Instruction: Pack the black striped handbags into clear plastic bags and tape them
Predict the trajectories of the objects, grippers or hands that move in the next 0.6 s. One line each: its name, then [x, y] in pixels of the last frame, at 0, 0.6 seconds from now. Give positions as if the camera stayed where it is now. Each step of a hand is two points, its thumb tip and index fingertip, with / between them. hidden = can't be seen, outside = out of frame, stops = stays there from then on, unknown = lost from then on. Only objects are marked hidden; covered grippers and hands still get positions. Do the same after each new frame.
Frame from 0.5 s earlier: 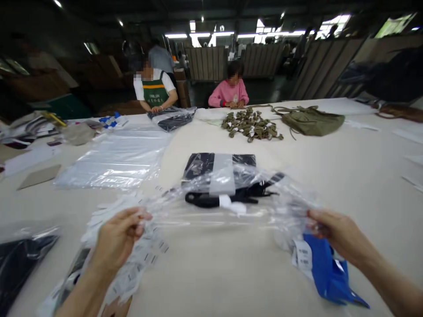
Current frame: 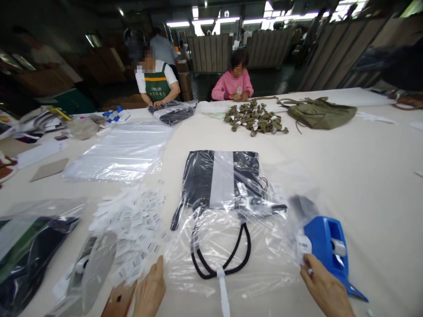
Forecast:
black handbag with pale center stripe: [223, 183] [223, 192]
clear plastic bag: [228, 220] [230, 235]
left hand: [150, 276]/[159, 260] [159, 275]/[163, 277]
right hand: [304, 266]/[304, 263] [310, 274]/[310, 269]

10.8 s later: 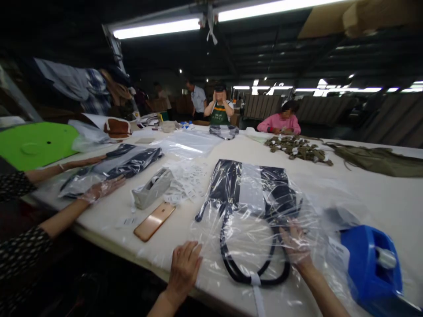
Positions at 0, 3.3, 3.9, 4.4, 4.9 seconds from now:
black handbag with pale center stripe: [251, 194] [248, 196] [248, 193] [257, 194] [259, 199]
clear plastic bag: [254, 225] [244, 225] [248, 226] [256, 227] [262, 232]
left hand: [198, 257]/[203, 248] [212, 280]/[219, 271] [200, 273]/[206, 263] [177, 256]/[182, 250] [172, 255]/[176, 250]
right hand: [285, 236]/[281, 226] [208, 205]/[204, 201] [303, 262]/[312, 246] [346, 274]/[341, 261] outside

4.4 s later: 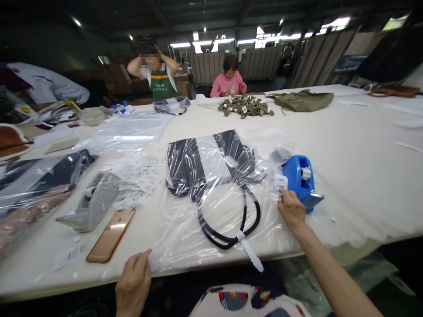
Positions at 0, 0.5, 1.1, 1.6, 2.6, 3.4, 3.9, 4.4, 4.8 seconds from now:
left hand: [144, 259]/[149, 249] [139, 260]/[144, 252] [198, 271]/[204, 256] [214, 260]/[216, 259] [230, 247]/[227, 239] [240, 247]/[240, 237] [239, 238]/[238, 237] [239, 254]/[234, 249] [235, 257]/[234, 246]
right hand: [284, 197]/[281, 189] [315, 228]/[308, 223] [259, 272]/[247, 266] [242, 278]/[230, 272] [253, 248]/[246, 247] [239, 233]/[239, 239] unknown

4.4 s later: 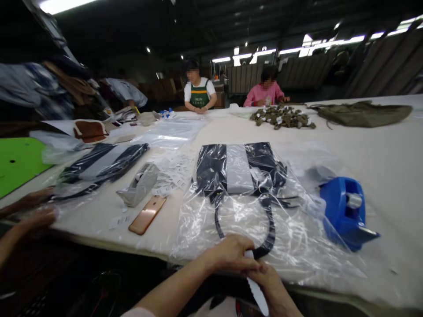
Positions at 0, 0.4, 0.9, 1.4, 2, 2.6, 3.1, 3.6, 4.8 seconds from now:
left hand: [257, 269]/[252, 263] [252, 271]/[252, 260] [249, 264]/[248, 259] [247, 259]/[251, 252] [250, 268]/[252, 249] [174, 257]/[170, 246] [175, 256]/[171, 256] [177, 255]/[174, 262] [227, 211]/[229, 204]
right hand: [245, 273]/[243, 272] [245, 273]/[245, 281] [242, 262]/[244, 273] [245, 245]/[242, 251] [258, 278]/[254, 281] [271, 278]/[263, 265] [249, 275]/[240, 266] [216, 279]/[207, 264] [232, 233]/[234, 233]

